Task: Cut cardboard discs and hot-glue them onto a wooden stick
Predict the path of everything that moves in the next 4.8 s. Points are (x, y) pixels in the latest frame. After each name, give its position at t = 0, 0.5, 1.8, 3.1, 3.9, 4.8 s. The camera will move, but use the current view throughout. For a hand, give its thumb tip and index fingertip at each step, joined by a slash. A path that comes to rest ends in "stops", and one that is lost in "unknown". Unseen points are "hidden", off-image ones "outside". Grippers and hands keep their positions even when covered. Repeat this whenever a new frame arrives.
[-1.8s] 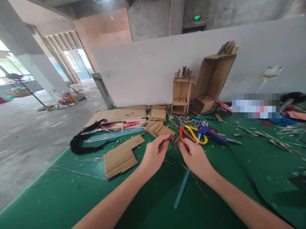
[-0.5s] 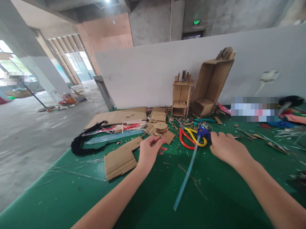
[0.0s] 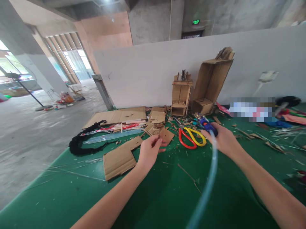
blue hot glue gun: (207, 127) (200, 141) (198, 143) stops
left hand: (163, 139)/(164, 138) (165, 142)/(163, 143) stops
right hand: (202, 133)/(203, 131) (187, 143)/(185, 150) (184, 146)/(189, 155) (184, 147)/(189, 154) (184, 145)/(186, 154) (183, 145)/(190, 153)

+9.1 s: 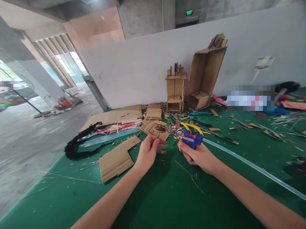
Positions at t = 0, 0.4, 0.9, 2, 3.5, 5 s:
blue hot glue gun: (192, 139) (193, 140) (193, 140) (197, 136) (198, 133) (196, 137)
left hand: (162, 138)/(159, 140) (160, 137)/(160, 140) (162, 138)/(158, 138) (164, 139)/(162, 143) (157, 135)/(158, 142) (156, 135)/(155, 141)
right hand: (177, 142)/(183, 150) (177, 142)/(183, 150) (177, 142)/(182, 150) (183, 140)/(182, 152) (187, 137)/(188, 150) (182, 144)/(188, 156)

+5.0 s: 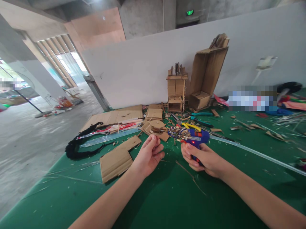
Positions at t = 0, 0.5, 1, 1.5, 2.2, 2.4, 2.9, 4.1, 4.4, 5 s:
blue hot glue gun: (197, 138) (199, 136) (198, 138) (196, 139) (197, 138) (197, 137) (198, 137) (197, 139) (197, 137) (200, 131)
right hand: (183, 144)/(189, 157) (185, 142)/(190, 154) (184, 145)/(190, 157) (183, 146)/(186, 156) (182, 144)/(188, 154) (182, 143)/(188, 154) (183, 142)/(189, 154) (182, 145)/(187, 155) (183, 143)/(186, 153) (187, 133)/(187, 135)

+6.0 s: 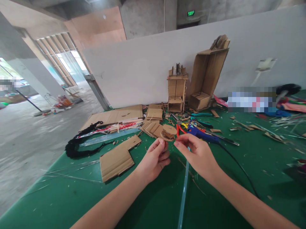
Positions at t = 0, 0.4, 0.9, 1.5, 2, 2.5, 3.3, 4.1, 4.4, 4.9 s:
cardboard discs on a wooden stick: (168, 134) (169, 134) (172, 136) (153, 125) (159, 129) (161, 129) (164, 132) stops
left hand: (165, 140)/(163, 147) (166, 140)/(164, 148) (166, 141)/(164, 149) (153, 131)/(154, 138) (156, 133)/(158, 141) (158, 133)/(159, 141) (160, 136)/(157, 143) stops
right hand: (175, 143)/(175, 143) (177, 141)/(176, 142) (181, 143)/(181, 146) (174, 156)/(176, 161) (174, 156)/(173, 154) (178, 150)/(173, 152) (179, 145)/(185, 153) (178, 149)/(182, 153) (177, 148)/(176, 152) (182, 152)/(174, 145)

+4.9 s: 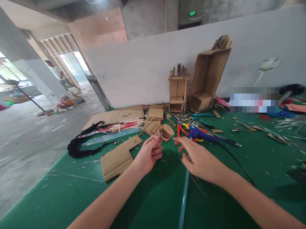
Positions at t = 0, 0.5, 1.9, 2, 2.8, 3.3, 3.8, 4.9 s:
right hand: (183, 152)/(175, 145) (185, 148)/(192, 155) (188, 152)/(195, 157) (190, 153)/(196, 156) (197, 151)/(200, 149) (197, 155)/(200, 154) (198, 157)/(200, 156) (192, 155)/(198, 156)

